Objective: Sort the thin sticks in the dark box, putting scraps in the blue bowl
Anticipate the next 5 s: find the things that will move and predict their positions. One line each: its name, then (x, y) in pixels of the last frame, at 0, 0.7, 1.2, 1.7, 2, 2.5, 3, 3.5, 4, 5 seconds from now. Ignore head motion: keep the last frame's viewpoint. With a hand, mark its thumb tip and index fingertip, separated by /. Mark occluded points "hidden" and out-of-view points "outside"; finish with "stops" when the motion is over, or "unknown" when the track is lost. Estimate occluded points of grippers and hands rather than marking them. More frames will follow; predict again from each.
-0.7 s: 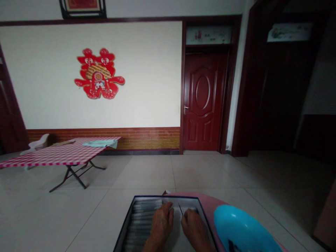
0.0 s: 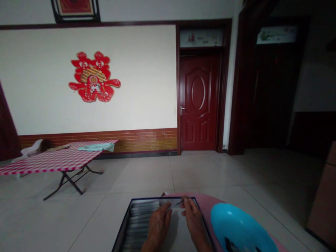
clear pen barrel: (165, 205) (168, 211) (167, 212) (170, 212) (170, 213) (170, 211) hidden hidden hidden (172, 213)
thin black pen refill: (181, 202) (182, 203) (177, 209) hidden hidden hidden hidden hidden hidden hidden
left hand: (170, 210)/(171, 205) (173, 213)/(176, 209) (170, 213)/(174, 215) (171, 215)/(174, 210) (171, 215)/(174, 209) (170, 214)/(174, 206) (171, 215)/(175, 208) stops
right hand: (186, 199)/(181, 201) (181, 202)/(177, 206) (186, 199)/(181, 202) (179, 203)/(177, 207) (175, 208)/(173, 214) (178, 210)/(172, 207) (227, 229)/(222, 230) (230, 240)/(231, 245) (209, 212)/(208, 215) (176, 212)/(173, 208)

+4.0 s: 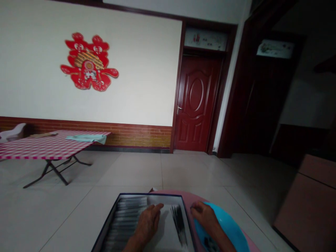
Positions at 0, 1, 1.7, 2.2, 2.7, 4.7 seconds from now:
left hand: (157, 211)/(163, 205) (159, 211)/(163, 205) (158, 212)/(162, 208) (157, 211)/(163, 207) (157, 210)/(161, 209) (158, 214)/(161, 217)
right hand: (193, 209)/(191, 212) (162, 208)/(160, 204) (164, 206)/(163, 204) (162, 207)/(161, 205) (162, 207)/(159, 209) unknown

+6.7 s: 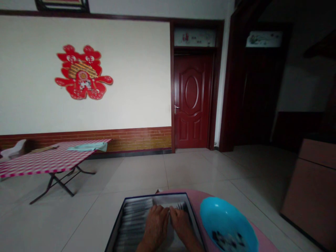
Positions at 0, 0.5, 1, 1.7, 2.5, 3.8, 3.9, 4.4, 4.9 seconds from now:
clear pen barrel: (164, 210) (157, 200) (158, 199) hidden hidden (166, 213) stops
small clear pen cap: hidden hidden hidden hidden (188, 199) (171, 209) (171, 210) stops
left hand: (166, 213)/(169, 211) (161, 204)/(162, 204) (158, 205)/(159, 195) (163, 212)/(166, 203) (163, 212)/(167, 203) (166, 218)/(171, 212) (166, 216)/(170, 212) (166, 217)/(169, 220) (166, 220)/(171, 218)
right hand: (172, 208)/(168, 217) (166, 208)/(165, 216) (168, 213)/(164, 213) (240, 236)/(233, 232) (190, 208)/(186, 204) (173, 210)/(171, 207) (174, 208)/(172, 205) stops

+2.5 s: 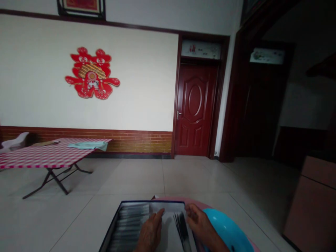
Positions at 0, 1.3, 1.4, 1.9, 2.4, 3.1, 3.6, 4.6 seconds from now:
clear pen barrel: hidden (162, 220) (161, 220) (163, 223) (163, 221) (147, 211) (133, 227) hidden
small clear pen cap: (186, 208) (167, 217) (167, 217) (168, 220) (168, 220) hidden hidden hidden
left hand: (159, 220)/(163, 210) (162, 226)/(167, 220) (162, 224)/(165, 220) (161, 225)/(165, 229) (161, 229)/(166, 226) (150, 218)/(153, 218) (130, 243)/(134, 248) (132, 241)/(137, 241)
right hand: (187, 217)/(184, 213) (170, 218)/(168, 215) (170, 216)/(168, 213) (170, 217)/(168, 214) (171, 215)/(170, 214) (174, 210)/(172, 208) (167, 228)/(163, 231) outside

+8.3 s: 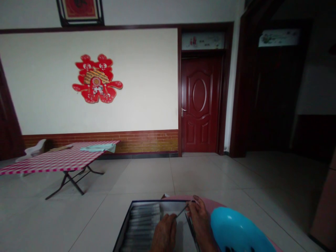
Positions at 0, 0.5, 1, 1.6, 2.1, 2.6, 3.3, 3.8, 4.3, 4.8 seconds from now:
clear pen barrel: (169, 218) (175, 211) (178, 207) hidden hidden hidden (178, 209) (177, 212) stops
left hand: (174, 223)/(177, 216) (176, 213)/(178, 207) (173, 213)/(178, 203) (175, 218)/(182, 210) (176, 219)/(183, 211) (176, 220)/(183, 213) (174, 215)/(179, 204) (177, 218)/(182, 209) (177, 218)/(181, 211) (177, 216)/(181, 213)
right hand: (191, 201)/(192, 196) (181, 206)/(179, 207) (186, 205)/(183, 200) (224, 222)/(219, 220) (236, 246)/(235, 251) (229, 240)/(239, 247) (188, 208)/(185, 205) (185, 211)/(183, 207) (182, 214)/(180, 210) (183, 213)/(181, 212)

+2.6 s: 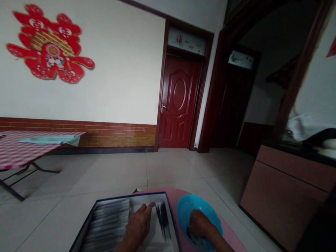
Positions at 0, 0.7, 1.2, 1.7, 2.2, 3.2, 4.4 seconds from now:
small black pen end piece: hidden (155, 199) (153, 202) (152, 205) (152, 205) (155, 209) (152, 211)
left hand: (145, 213)/(154, 204) (145, 208)/(150, 197) (147, 211)/(152, 201) (146, 211)/(152, 204) (147, 209)/(151, 206) (150, 214)/(152, 215) (147, 213)/(151, 212)
right hand: (190, 222)/(197, 225) (158, 199)/(156, 197) (156, 203)/(154, 200) (152, 206)/(151, 203) (153, 205)/(151, 204) (154, 213)/(151, 204) (156, 204)/(150, 215)

